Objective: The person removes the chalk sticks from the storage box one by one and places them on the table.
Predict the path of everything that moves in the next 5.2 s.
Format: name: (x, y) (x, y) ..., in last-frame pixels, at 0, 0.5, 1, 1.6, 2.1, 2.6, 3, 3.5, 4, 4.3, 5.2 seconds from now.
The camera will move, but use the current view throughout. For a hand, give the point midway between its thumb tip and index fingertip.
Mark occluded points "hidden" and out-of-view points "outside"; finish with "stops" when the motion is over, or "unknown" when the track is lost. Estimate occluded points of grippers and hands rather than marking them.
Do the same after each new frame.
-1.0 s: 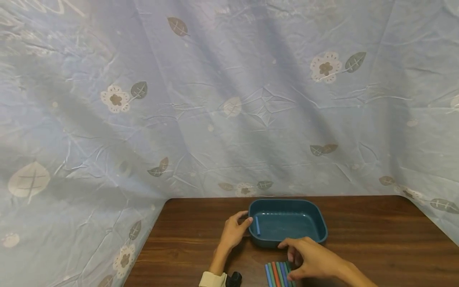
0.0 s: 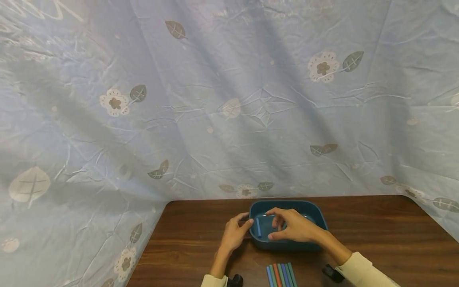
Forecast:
blue chalk stick: (258, 227) (258, 227) (258, 227) (258, 227) (258, 227) (260, 226) (261, 223) (264, 223) (271, 227) (278, 230) (295, 254)
right hand: (265, 224) (263, 220) (259, 222) (258, 225) (258, 227) (259, 226) (259, 222) (262, 220) (270, 224) (276, 228) (293, 251)

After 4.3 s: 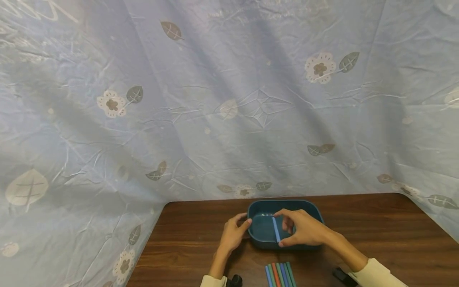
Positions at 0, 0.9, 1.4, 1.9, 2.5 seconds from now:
blue chalk stick: (276, 230) (293, 253) (296, 269) (296, 274) hidden
right hand: (274, 228) (291, 251) (294, 265) (294, 271) unknown

